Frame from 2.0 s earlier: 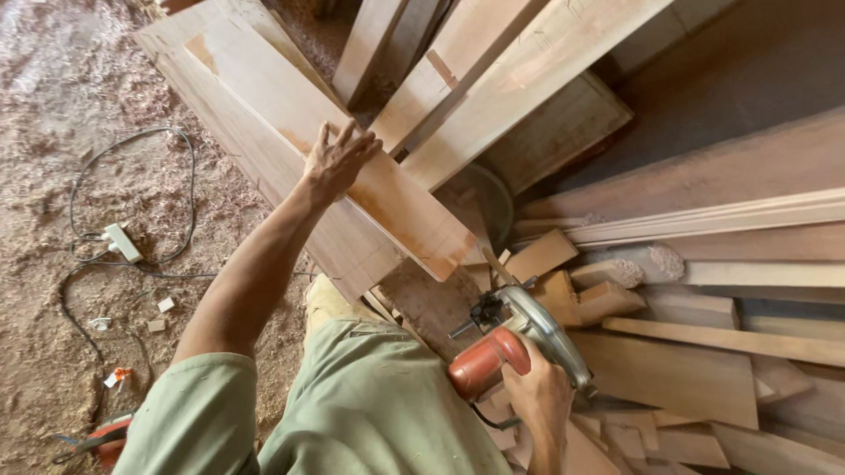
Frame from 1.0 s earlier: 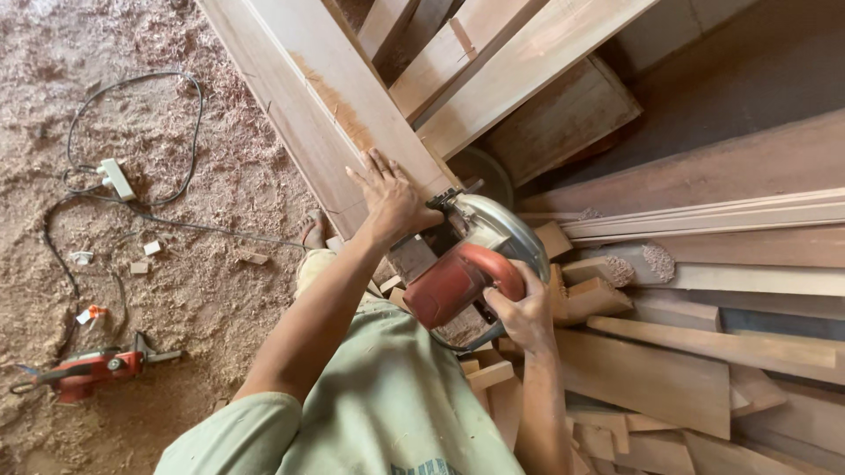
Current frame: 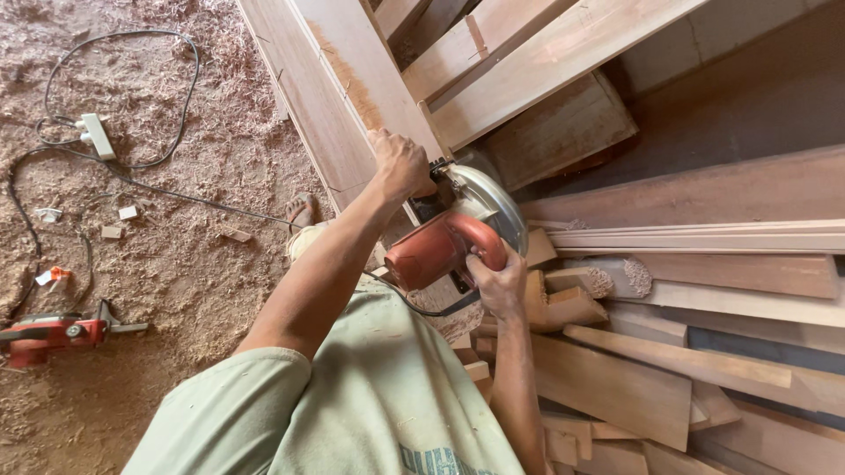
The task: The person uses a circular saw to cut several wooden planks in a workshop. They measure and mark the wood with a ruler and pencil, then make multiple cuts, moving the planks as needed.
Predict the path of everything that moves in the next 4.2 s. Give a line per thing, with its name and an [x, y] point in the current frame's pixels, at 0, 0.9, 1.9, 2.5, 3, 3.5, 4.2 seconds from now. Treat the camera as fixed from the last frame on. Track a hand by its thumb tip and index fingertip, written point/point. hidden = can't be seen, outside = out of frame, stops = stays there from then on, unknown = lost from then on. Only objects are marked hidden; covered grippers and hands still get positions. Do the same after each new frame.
red and silver circular saw: [457, 232] [450, 228] [527, 291] [522, 281] [511, 277] [514, 270] [527, 260]
narrow plank with orange stain: [359, 69] [349, 52] [355, 55] outside [497, 21] [467, 43] [458, 41]
left hand: [423, 186]/[407, 171] [424, 176]/[403, 152] [388, 213]/[435, 148] [522, 29]/outside unknown
right hand: [470, 255]/[472, 250] [465, 245]/[477, 221] [509, 295]/[515, 263] [498, 266]/[504, 253] [478, 262]/[487, 252] [482, 252]/[492, 244] [501, 251]/[513, 240]

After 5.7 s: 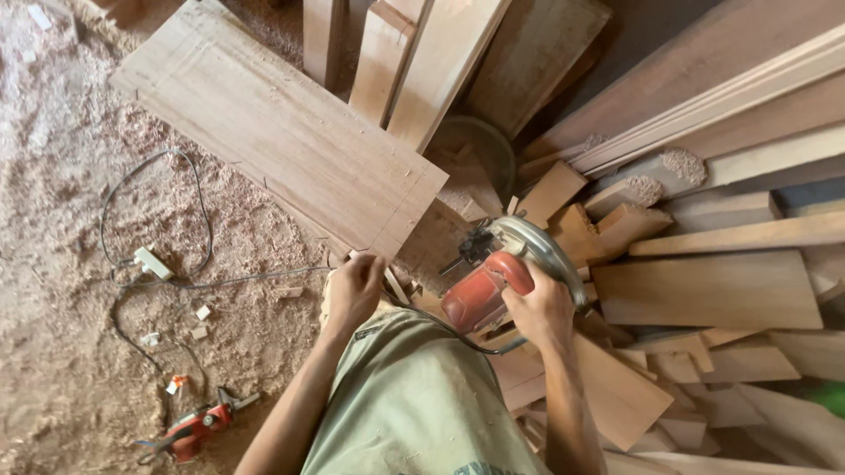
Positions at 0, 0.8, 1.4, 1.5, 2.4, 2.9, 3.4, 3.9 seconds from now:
red and silver circular saw: [508, 277] [510, 261] [465, 250] [460, 248] [446, 242] stops
wide pale plank with pencil marks: [280, 132] [282, 133] [271, 146] [274, 147] [299, 149] stops
left hand: [382, 260]/[377, 259] [461, 225]/[440, 222] [413, 229]/[401, 216] [408, 232]/[399, 218] [400, 226]/[391, 218] stops
right hand: [506, 284]/[512, 261] [514, 297]/[513, 266] [480, 269]/[479, 241] [478, 265]/[474, 239] stops

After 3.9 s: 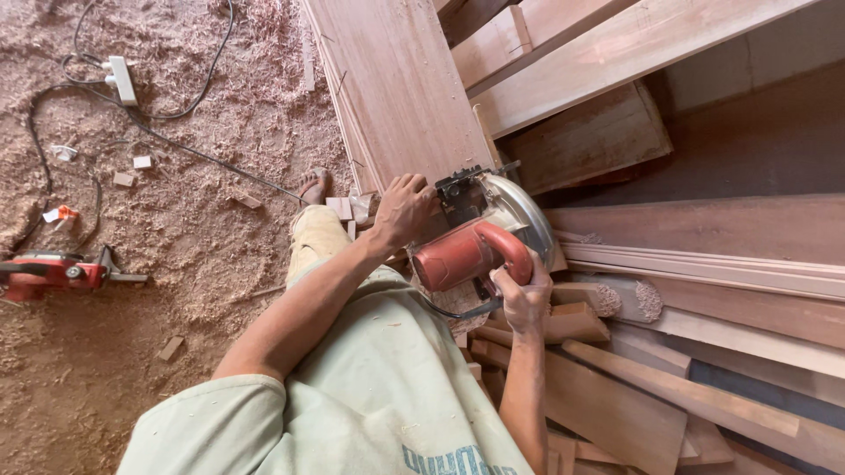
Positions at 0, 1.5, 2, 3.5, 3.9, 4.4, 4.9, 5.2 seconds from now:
red and silver circular saw: [481, 237] [513, 263] [499, 251] [476, 222] [472, 226] [486, 238] [515, 283] [504, 285]
wide pale plank with pencil marks: [391, 79] [394, 76] [396, 78] [394, 65] [394, 65] [394, 65] [394, 65] [416, 52]
left hand: [436, 202]/[431, 195] [490, 214]/[459, 222] [473, 207]/[448, 179] [450, 164]/[446, 153] [454, 175]/[443, 145] [449, 192]/[432, 160] [450, 188]/[453, 173] [480, 213]/[486, 203]
right hand: [497, 272]/[504, 250] [519, 297]/[535, 269] [506, 279]/[514, 253] [486, 252]/[491, 237] [479, 260]/[488, 252] [495, 260]/[502, 233] [514, 304]/[525, 277] [501, 304]/[509, 283]

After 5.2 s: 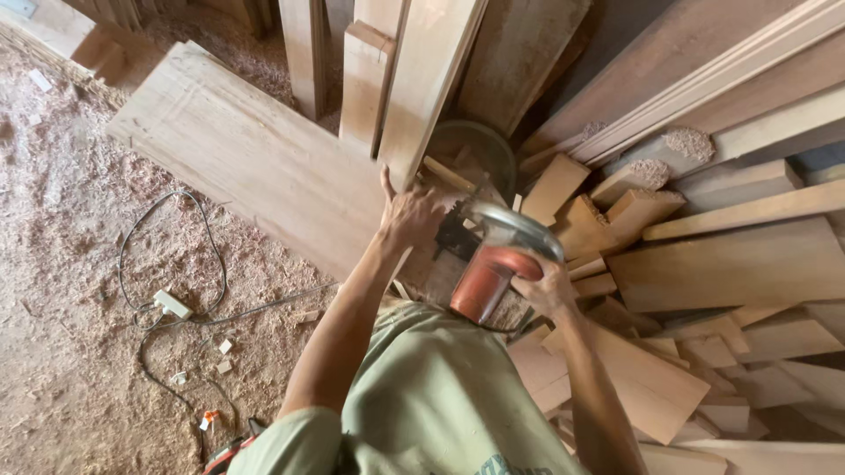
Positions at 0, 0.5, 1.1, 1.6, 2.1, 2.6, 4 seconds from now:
red and silver circular saw: [502, 259] [499, 254] [503, 254] [507, 263] [512, 263] [495, 249] [436, 235]
wide pale plank with pencil marks: [264, 161] [272, 177] [267, 197] [247, 193] [292, 164] [263, 153] [231, 176]
left hand: [436, 214]/[438, 200] [301, 261]/[281, 267] [210, 278]/[194, 263] [169, 197]/[152, 213] [233, 196]/[237, 203] [344, 216]/[282, 209] [388, 215]/[361, 211]
right hand: [509, 277]/[504, 253] [517, 274]/[512, 251] [521, 282]/[519, 255] [525, 291]/[526, 267] [522, 277]/[527, 260] [502, 269]/[506, 249] [454, 253]/[451, 243]

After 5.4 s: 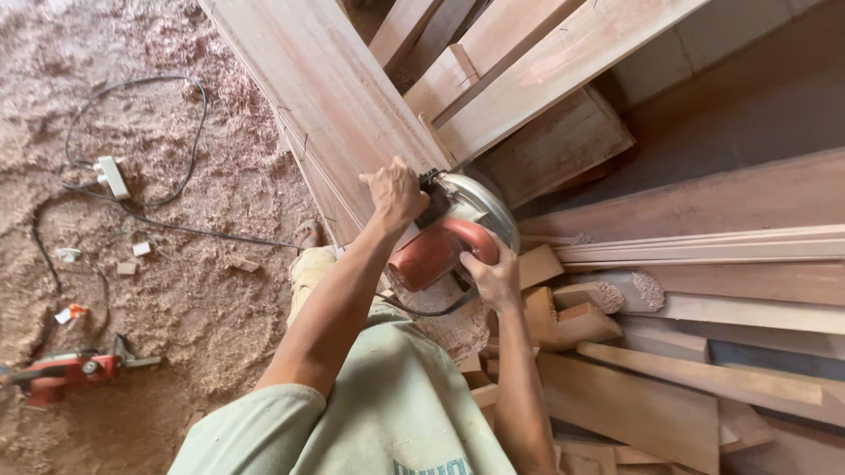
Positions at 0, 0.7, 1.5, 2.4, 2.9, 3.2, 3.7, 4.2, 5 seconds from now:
red and silver circular saw: [452, 235] [519, 295] [505, 303] [493, 289] [491, 296] [484, 295] [459, 296] [465, 295] [495, 280]
wide pale plank with pencil marks: [323, 92] [375, 90] [375, 90] [319, 104] [355, 70] [374, 50] [393, 76] [425, 55] [425, 55]
wide plank with reddish knot: [360, 174] [360, 174] [360, 174] [360, 174] [360, 174] [360, 174] [360, 174] [360, 174] [360, 84]
left hand: [423, 194]/[402, 174] [530, 297]/[576, 275] [440, 284]/[436, 282] [258, 226]/[272, 220] [233, 144]/[253, 134] [248, 3]/[255, 8] [376, 18]/[367, 46] [393, 37]/[396, 37] [364, 188]/[348, 198]
right hand: [466, 257]/[470, 230] [508, 311]/[513, 289] [512, 329]/[513, 301] [498, 319]/[501, 291] [493, 328]/[503, 299] [480, 327]/[493, 302] [454, 323]/[463, 304] [462, 324]/[475, 307] [493, 303]/[504, 289]

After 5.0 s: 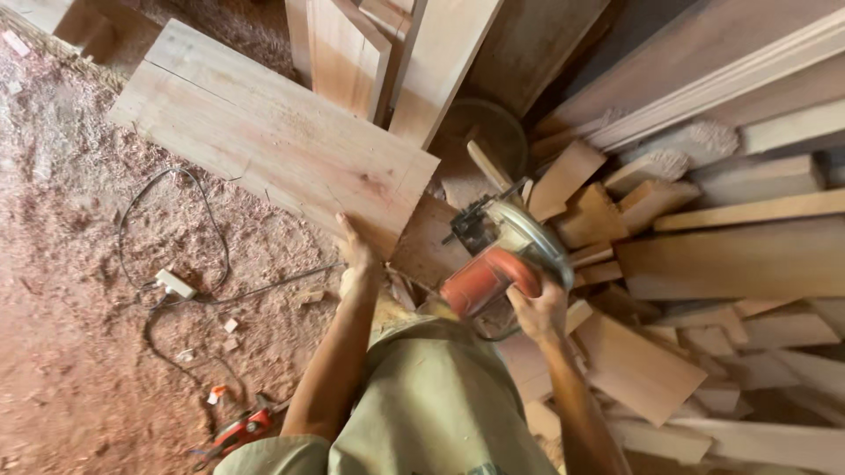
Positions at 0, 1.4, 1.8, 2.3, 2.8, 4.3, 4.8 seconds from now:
red and silver circular saw: [507, 259] [448, 214] [443, 208] [437, 209] [437, 211] [490, 241] [496, 243]
wide plank with reddish knot: [275, 139] [240, 155] [260, 149] [253, 159] [261, 153] [281, 217] [267, 194]
left hand: [346, 216]/[341, 225] [399, 190]/[377, 180] [388, 181]/[387, 180] [391, 182]/[368, 175] [380, 191]/[362, 189] [283, 265]/[272, 226] [207, 204]/[222, 226]
right hand: [513, 284]/[520, 263] [464, 229]/[463, 217] [460, 227]/[460, 216] [462, 228]/[465, 215] [462, 231]/[456, 206] [515, 259]/[515, 236] [517, 257]/[520, 237]

